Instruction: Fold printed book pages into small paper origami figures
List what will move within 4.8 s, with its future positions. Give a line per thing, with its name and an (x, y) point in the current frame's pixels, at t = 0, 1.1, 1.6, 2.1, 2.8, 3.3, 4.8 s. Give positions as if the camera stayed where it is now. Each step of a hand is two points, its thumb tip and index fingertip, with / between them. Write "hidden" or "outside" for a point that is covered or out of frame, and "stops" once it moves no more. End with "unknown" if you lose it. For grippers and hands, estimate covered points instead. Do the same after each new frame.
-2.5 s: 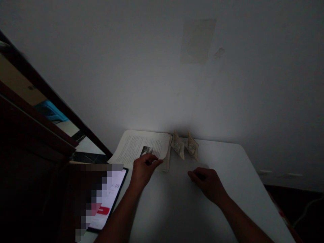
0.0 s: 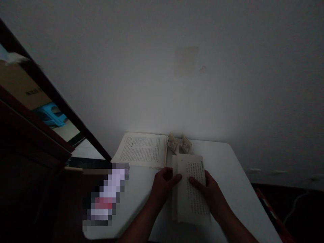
left hand: (182, 176)/(178, 174) (180, 177)/(173, 189) (180, 176)/(177, 188) (179, 172)/(176, 183) (180, 174)/(175, 185) (177, 163)/(178, 163) (177, 163)/(178, 164)
right hand: (191, 178)/(193, 171) (196, 181)/(199, 171) (196, 180)/(199, 172) (196, 177)/(200, 167) stops

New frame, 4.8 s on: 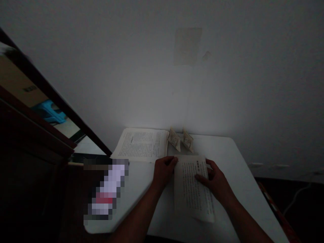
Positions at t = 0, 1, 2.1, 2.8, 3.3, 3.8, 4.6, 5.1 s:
left hand: (177, 159)/(178, 159) (178, 171)/(177, 165) (178, 170)/(177, 165) (178, 171)/(178, 165) (177, 171)/(175, 164) (178, 171)/(180, 166) (178, 171)/(180, 173) (178, 170)/(179, 172)
right hand: (197, 175)/(201, 161) (197, 174)/(203, 161) (198, 174)/(202, 161) (197, 175)/(202, 159) (194, 177)/(202, 160) (192, 176)/(198, 162) (209, 180)/(212, 167) (217, 179)/(219, 172)

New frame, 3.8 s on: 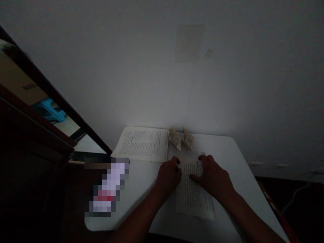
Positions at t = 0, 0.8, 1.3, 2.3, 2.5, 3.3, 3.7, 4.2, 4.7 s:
left hand: (179, 170)/(181, 165) (179, 170)/(180, 171) stops
right hand: (193, 174)/(199, 160) (209, 179)/(213, 166) (218, 178)/(220, 171) (212, 191)/(207, 180) (212, 193)/(207, 185) (211, 188)/(205, 172) (211, 188)/(205, 161) (211, 191)/(205, 176) (216, 216)/(207, 171)

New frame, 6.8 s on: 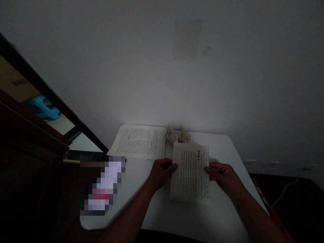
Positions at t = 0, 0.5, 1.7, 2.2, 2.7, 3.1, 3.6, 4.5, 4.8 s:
printed book page: (191, 172) (190, 174) (192, 174) (187, 180) stops
left hand: (177, 166)/(176, 169) (173, 162)/(171, 158) (177, 180)/(174, 182) (172, 178)/(169, 167) (193, 188)/(195, 182) stops
right hand: (206, 169)/(204, 171) (206, 169)/(205, 174) (210, 182)/(219, 193) (200, 175)/(210, 184) (202, 174)/(202, 176) (201, 179)/(198, 177) (198, 163)/(196, 164) (201, 185)/(198, 182) (203, 203)/(199, 187)

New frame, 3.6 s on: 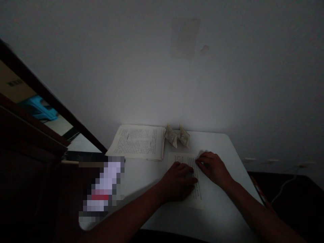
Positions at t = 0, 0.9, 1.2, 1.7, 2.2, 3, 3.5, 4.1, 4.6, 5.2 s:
printed book page: (185, 180) (186, 180) (186, 179) (186, 179) (185, 178) (192, 161) (187, 180) (186, 170) (184, 168) (186, 167)
left hand: (194, 188)/(198, 182) (194, 190)/(197, 181) (194, 189)/(197, 181) (194, 187)/(195, 183) (193, 187)/(194, 183) (176, 162)/(169, 147) (172, 186)/(177, 187) (170, 180)/(173, 168) (169, 172)/(169, 160) (183, 183)/(186, 173)
right hand: (197, 162)/(196, 163) (200, 184)/(198, 182) (203, 202)/(199, 186) (198, 167)/(197, 156) (196, 163)/(195, 154) (214, 157)/(217, 150) (209, 186)/(199, 182) (203, 181)/(201, 179) (200, 173)/(202, 171) (199, 170)/(201, 169)

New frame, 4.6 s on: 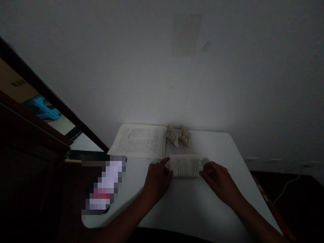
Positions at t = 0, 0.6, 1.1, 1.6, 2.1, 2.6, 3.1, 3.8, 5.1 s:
printed book page: (185, 167) (187, 166) (186, 165) (186, 178) (187, 176) (189, 171) (189, 173) (187, 176) (185, 190)
left hand: (170, 172)/(170, 159) (185, 182)/(188, 173) (187, 177)/(188, 173) (185, 163)/(184, 158) (182, 159)/(183, 163) (185, 153)/(183, 153) (185, 156)/(183, 157) (183, 155)/(180, 158) (184, 162)/(186, 165)
right hand: (202, 173)/(204, 170) (201, 170)/(203, 168) (199, 166)/(201, 164) (201, 168)/(203, 160) (197, 162)/(196, 163) (198, 155)/(196, 158) (197, 157)/(194, 157) (197, 157)/(195, 163) (187, 165)/(184, 168)

